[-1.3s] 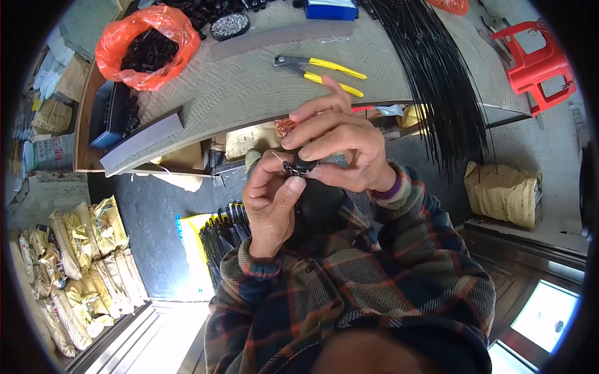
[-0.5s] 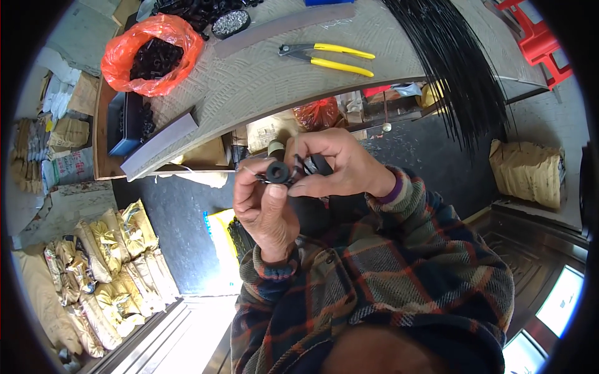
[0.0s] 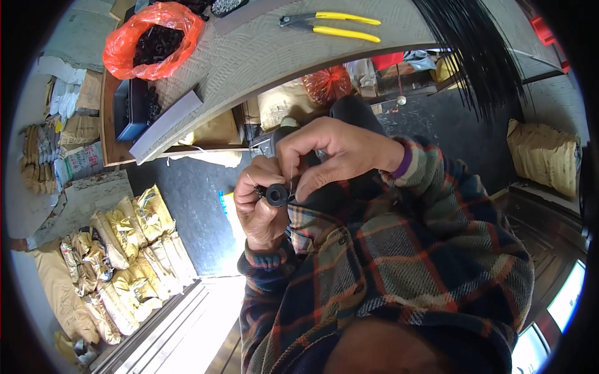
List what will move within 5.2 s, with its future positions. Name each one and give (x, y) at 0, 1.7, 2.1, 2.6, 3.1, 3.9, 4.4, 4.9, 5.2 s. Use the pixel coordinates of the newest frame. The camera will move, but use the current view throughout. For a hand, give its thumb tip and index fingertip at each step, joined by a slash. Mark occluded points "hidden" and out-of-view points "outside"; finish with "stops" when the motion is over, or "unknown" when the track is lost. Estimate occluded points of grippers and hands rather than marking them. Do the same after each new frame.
yellow-handled pliers: (326, 23) (326, 23) (316, 25) (293, 137) (316, 160) (351, 159) (358, 190) (354, 176) (335, 163)
umbrella rib assembly with black plastic hub: (276, 194) (283, 200) (269, 186) (259, 188) (264, 188) (299, 206) (305, 209) (303, 201) (282, 191)
thin metal wire: (291, 190) (291, 192) (282, 182) hidden hidden (317, 201) hidden hidden hidden
left hand: (270, 208)/(277, 186) (320, 211)/(301, 187) (248, 213)/(292, 166) (242, 202)/(284, 179) (258, 204)/(274, 162) (343, 216)/(313, 170) (340, 231)/(331, 185) (334, 229)/(323, 173) (280, 205)/(289, 157)
right hand: (302, 205)/(295, 181) (308, 192)/(295, 182) (328, 33)/(338, 21) (319, 109)/(282, 101) (337, 141)/(329, 131) (384, 139)/(363, 123) (393, 191)/(367, 165) (383, 177)/(363, 160) (354, 165)/(345, 151)

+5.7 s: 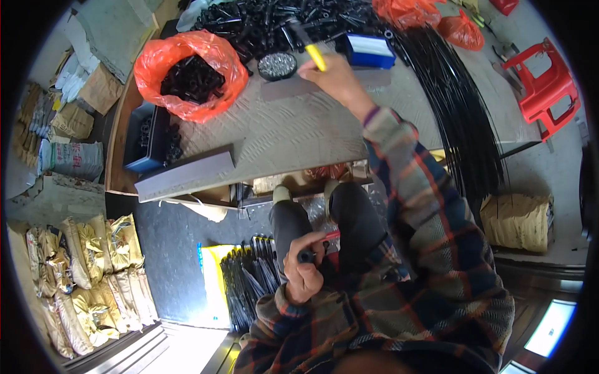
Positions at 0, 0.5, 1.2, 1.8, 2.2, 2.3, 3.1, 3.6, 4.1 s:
yellow-handled pliers: (311, 49) (256, 51) (349, 231) (404, 285) (412, 263) (413, 267) (361, 270) (349, 267) (375, 277)
umbrella rib assembly with black plastic hub: (306, 256) (281, 250) (307, 269) (339, 293) (341, 297) (336, 297) (305, 284) (301, 286) (311, 287)
left hand: (298, 272)/(308, 234) (275, 259)/(293, 231) (304, 285)/(318, 235) (337, 311)/(344, 269) (348, 314)/(343, 270) (342, 314)/(336, 268) (305, 307)/(311, 255) (305, 307)/(301, 248) (309, 305)/(329, 265)
right hand: (290, 79)/(290, 74) (270, 64)/(276, 57) (326, 236)/(333, 230) (347, 284)/(356, 271) (349, 295)/(350, 284) (346, 295)/(347, 285) (375, 239)/(366, 225) (376, 244)/(375, 237) (397, 274)/(386, 266)

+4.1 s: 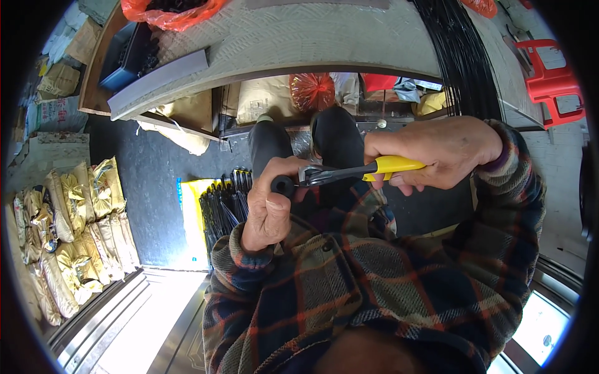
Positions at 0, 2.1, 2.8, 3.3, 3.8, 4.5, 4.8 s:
yellow-handled pliers: (367, 170) (388, 26) stops
bunch of black umbrella ribs: hidden (446, 46) outside outside outside outside outside
left hand: (275, 203)/(309, 167) (276, 162)/(271, 150) (301, 159)/(301, 147) (377, 83)/(377, 70) outside outside outside
right hand: (393, 187)/(380, 174) (442, 26)/(441, 31) unknown

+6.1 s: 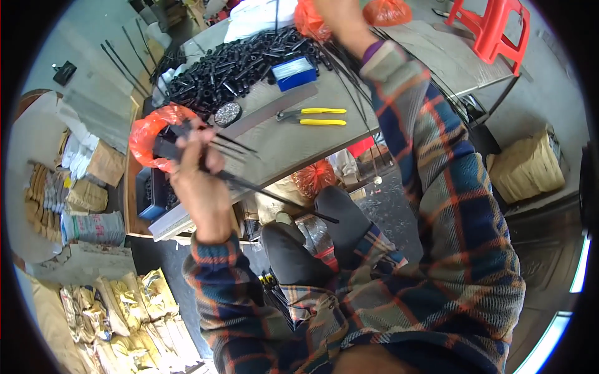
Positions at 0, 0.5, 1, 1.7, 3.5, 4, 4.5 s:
bunch of black umbrella ribs: (192, 157) (208, 161) (246, 154) (264, 177) (271, 165) (271, 169) (271, 174)
left hand: (187, 134)/(194, 127) (195, 134)/(197, 114) (213, 149)/(218, 154) (260, 168)/(269, 164) (285, 184)/(272, 145) unknown
right hand: outside (360, 99)/(352, 97) (247, 169)/(240, 177) (287, 197)/(277, 207) (326, 81)/(327, 80) (338, 77)/(342, 76) (318, 77)/(317, 73)

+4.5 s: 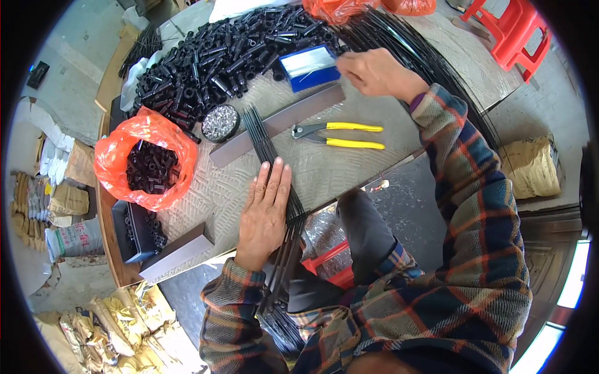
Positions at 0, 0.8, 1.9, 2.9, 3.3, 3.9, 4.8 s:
thin metal wire: (320, 69) (260, 107) hidden (250, 108) stops
left hand: (303, 217)/(285, 168) (280, 207)/(287, 168) (303, 214)/(284, 167) (305, 218)/(287, 165) (302, 218)/(282, 169) (308, 216)/(285, 167) (311, 216)/(291, 170)
right hand: (348, 76)/(346, 70) (277, 101)/(271, 101) (272, 102)/(262, 101) (263, 101)/(261, 99) (274, 102)/(268, 102) (279, 101)/(269, 104) (269, 105)/(266, 105)

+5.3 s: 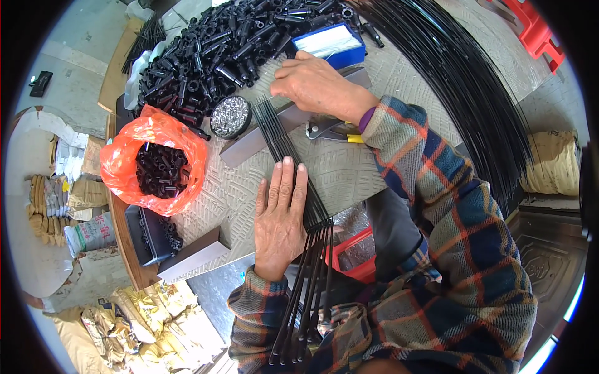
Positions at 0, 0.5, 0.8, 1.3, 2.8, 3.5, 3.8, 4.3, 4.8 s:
bunch of black umbrella ribs: (314, 213) (314, 214) (314, 214) (314, 214) (321, 219) (321, 227) (323, 229) stops
thin metal wire: (264, 99) (261, 102) (258, 102) (254, 106) hidden (270, 116) stops
left hand: (329, 217)/(299, 167) (336, 228)/(305, 170) unknown
right hand: (286, 90)/(283, 94) (283, 95)/(281, 97) (278, 92)/(276, 94) (276, 91)/(266, 84) (305, 52)/(301, 45) (291, 98)/(282, 103) (291, 100)/(281, 103) (274, 103)/(267, 98) (282, 94)/(273, 89)

